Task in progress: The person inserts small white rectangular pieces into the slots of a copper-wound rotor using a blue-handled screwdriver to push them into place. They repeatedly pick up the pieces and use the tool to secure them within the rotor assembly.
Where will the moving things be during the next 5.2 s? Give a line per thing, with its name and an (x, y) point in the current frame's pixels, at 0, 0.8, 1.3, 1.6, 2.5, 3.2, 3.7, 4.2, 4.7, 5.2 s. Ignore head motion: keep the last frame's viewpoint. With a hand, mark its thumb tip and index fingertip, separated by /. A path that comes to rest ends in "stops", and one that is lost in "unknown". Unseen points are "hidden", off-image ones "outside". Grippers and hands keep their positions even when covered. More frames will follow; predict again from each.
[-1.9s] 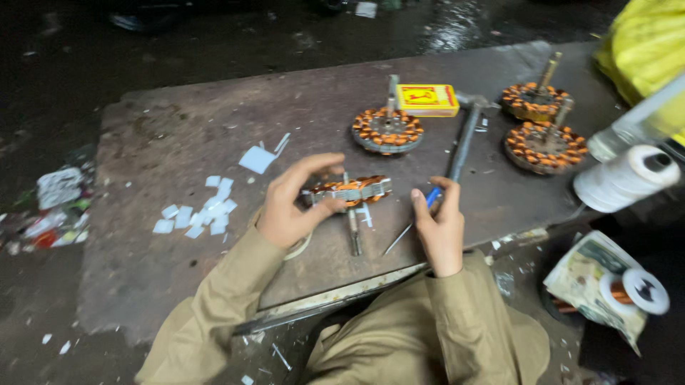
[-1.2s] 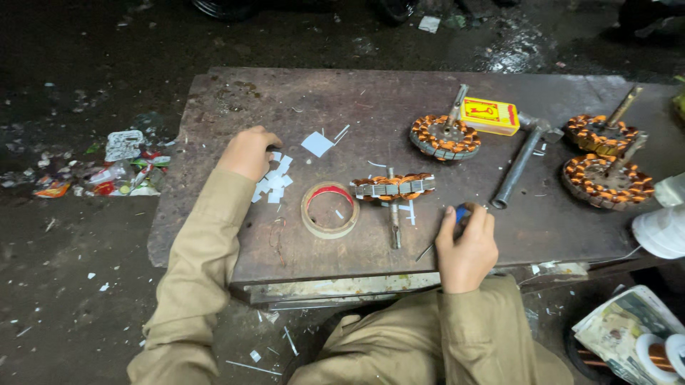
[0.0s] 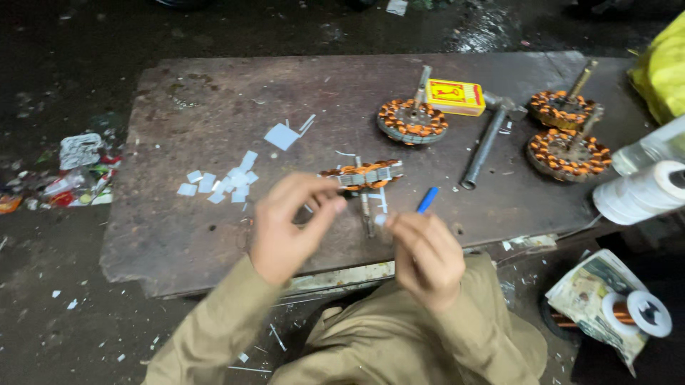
copper-wound rotor with metal shaft: (363, 178) (363, 177) (370, 175) (371, 174) (370, 172) (364, 172) (365, 172) (369, 172) (376, 175) (379, 174)
small white rectangular piece: (380, 219) (376, 189) (382, 188) (387, 186) (381, 188) (382, 183) (380, 183) (386, 184) (394, 185) (395, 184)
left hand: (336, 206)/(331, 189) (360, 195)/(366, 168) (367, 193)/(375, 167) (368, 192)/(375, 163) (369, 190)/(376, 164) (372, 185)/(377, 163) (376, 185)/(374, 165) (382, 186)/(383, 164) (383, 194)/(392, 167) (381, 193)/(396, 166)
right hand: (403, 232)/(395, 219) (398, 208)/(384, 194) (398, 213)/(385, 192) (398, 207)/(390, 188) (388, 200)/(385, 189) (389, 207)/(381, 180) (383, 198)/(378, 181) (388, 214)/(383, 184) (391, 200)/(391, 183) (389, 192)/(389, 184)

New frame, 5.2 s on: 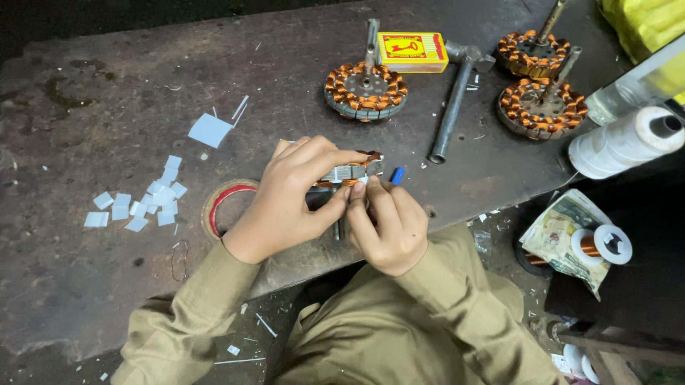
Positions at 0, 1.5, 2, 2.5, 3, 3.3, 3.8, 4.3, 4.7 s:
copper-wound rotor with metal shaft: (342, 171) (350, 171) (345, 167) (348, 168) (350, 169) (352, 170) (344, 169) (323, 165) (315, 164)
blue-handled screwdriver: (395, 182) (395, 182) (395, 182) (395, 182) (395, 182) (394, 200) (439, 135) (382, 89) (367, 89)
small white rectangular piece: (363, 180) (363, 182) (360, 183) (367, 186) (368, 183) (368, 181) (358, 182) (350, 183) (343, 181)
left hand: (349, 194)/(360, 160) (364, 192)/(353, 159) (365, 191)/(350, 161) (358, 196)/(358, 158) (366, 197)/(359, 158) (367, 195)/(357, 156) (365, 196)/(346, 157) (360, 198)/(338, 156) (354, 194)/(333, 156)
right hand: (358, 190)/(356, 182) (369, 195)/(380, 143) (355, 196)/(365, 154) (362, 198)/(390, 159) (384, 198)/(390, 184) (385, 196)/(421, 190) (446, 130)/(443, 102) (415, 27)/(367, 50) (405, 14)/(372, 78)

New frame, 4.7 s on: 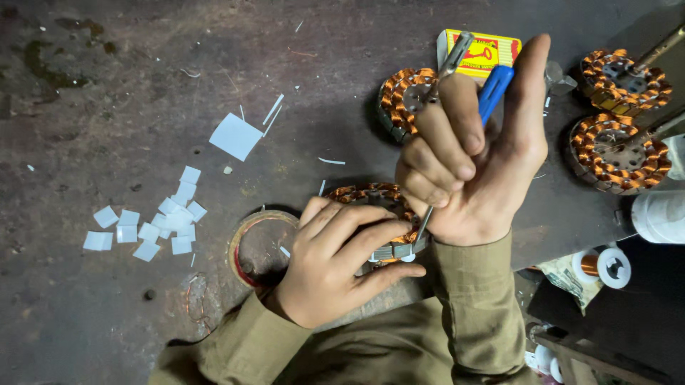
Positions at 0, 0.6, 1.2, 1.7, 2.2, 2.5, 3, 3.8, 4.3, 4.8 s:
copper-wound rotor with metal shaft: (372, 225) (372, 225) (374, 226) (373, 225) (374, 225) (374, 226) (374, 226) (380, 229) (395, 242) (412, 252)
blue-handled screwdriver: (466, 144) (452, 143) (444, 149) (449, 141) (448, 138) (445, 143) (445, 142) (430, 154) (546, 270) (457, 288)
small white rectangular piece: (408, 258) (406, 258) (406, 255) (405, 255) (406, 256) (408, 256) (408, 257) (411, 260) (416, 269) (424, 274)
left hand: (416, 273)/(402, 226) (411, 272)/(401, 224) (413, 270)/(399, 225) (410, 270)/(400, 224) (412, 271)/(402, 225) (413, 271)/(403, 224) (412, 270)/(403, 225) (412, 276)/(400, 230) (418, 285)/(414, 233) (416, 277)/(423, 243)
right hand: (552, 52)/(485, 141) (526, 46)/(471, 138) (501, 50)/(454, 145) (521, 45)/(465, 139) (510, 38)/(465, 132) (509, 42)/(459, 140) (501, 43)/(459, 135) (482, 51)/(447, 157) (506, 222)/(506, 241) (434, 262)/(441, 254)

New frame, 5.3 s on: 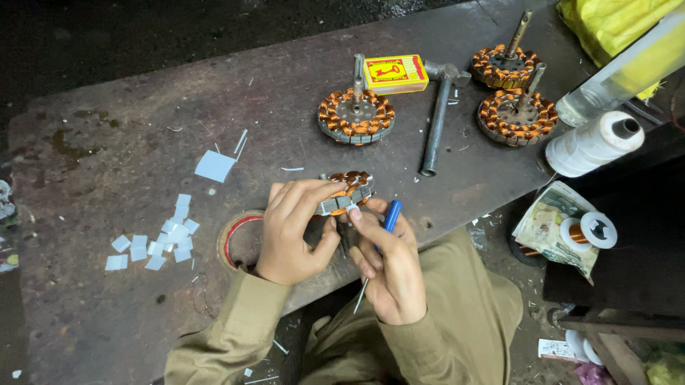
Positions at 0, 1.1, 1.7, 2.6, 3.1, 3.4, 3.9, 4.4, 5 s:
copper-wound rotor with metal shaft: (337, 196) (322, 201) (324, 199) (333, 201) (337, 202) (336, 201) stops
blue-handled screwdriver: (382, 246) (384, 192) (385, 189) (447, 208) (432, 204) (423, 209) (405, 178) (408, 229) (449, 223)
left hand: (330, 223)/(340, 185) (351, 224)/(354, 219) (357, 223)/(361, 220) (353, 235)/(319, 188) (353, 235)/(333, 182) (352, 227)/(336, 186) (352, 225)/(336, 192) (357, 222)/(345, 188) (352, 213)/(332, 185)
right hand: (360, 217)/(368, 204) (359, 183)/(351, 179) (360, 180)/(354, 178) (472, 172)/(432, 174) (454, 188)/(435, 174) (437, 198)/(432, 180) (383, 145)/(402, 163) (397, 220)/(416, 210) (451, 218)/(474, 192)

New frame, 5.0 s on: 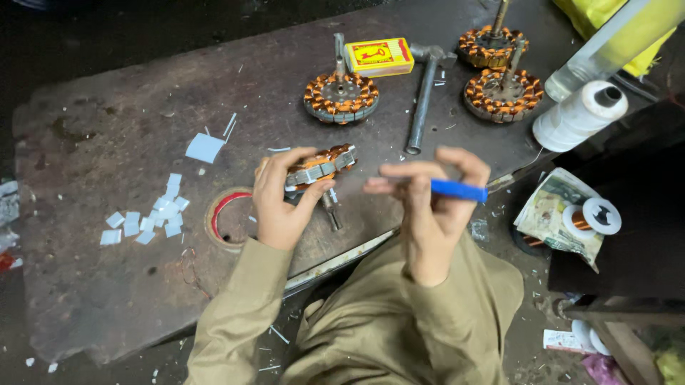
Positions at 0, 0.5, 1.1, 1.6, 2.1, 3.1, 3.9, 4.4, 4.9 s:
copper-wound rotor with metal shaft: (320, 169) (305, 171) (296, 167) (294, 169) (292, 169) (302, 167) stops
blue-handled screwdriver: (420, 185) (382, 144) (371, 147) (357, 155) (356, 136) (395, 121) (392, 141) (361, 127) (396, 140)
right hand: (420, 179)/(444, 155) (366, 144)/(385, 127) (348, 149)/(378, 135) (334, 155)/(352, 145) (329, 126)/(336, 104) (394, 110)/(393, 87) (410, 129)/(400, 119) (343, 135)/(349, 121) (389, 134)/(384, 130)

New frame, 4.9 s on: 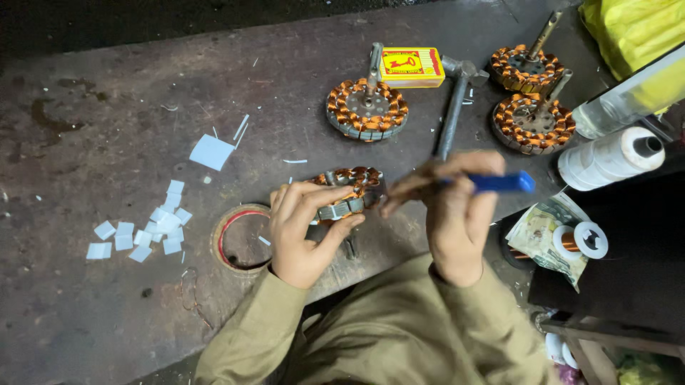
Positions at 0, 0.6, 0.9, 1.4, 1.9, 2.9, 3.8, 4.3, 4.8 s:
copper-wound rotor with metal shaft: (342, 198) (359, 199) (369, 198) (374, 210) (374, 210) (374, 210) (382, 193) (380, 191) (377, 192)
blue-handled screwdriver: (460, 184) (438, 243) (481, 191) (413, 200) stops
small white rectangular piece: hidden hidden hidden hidden hidden (361, 265) (387, 207) stops
left hand: (360, 221)/(344, 191) (364, 219)/(351, 191) (342, 214)/(328, 182) (320, 248)/(312, 236) (342, 250)/(337, 221) (345, 259)/(343, 231) (370, 214)/(372, 183) stops
right hand: (456, 179)/(444, 168) (455, 248)/(436, 226) (471, 182)/(458, 183) (404, 205)/(422, 200) (423, 232)/(432, 234) (384, 292)/(378, 275) (404, 227)/(398, 211) (389, 225)/(395, 215) (396, 232)/(393, 212)

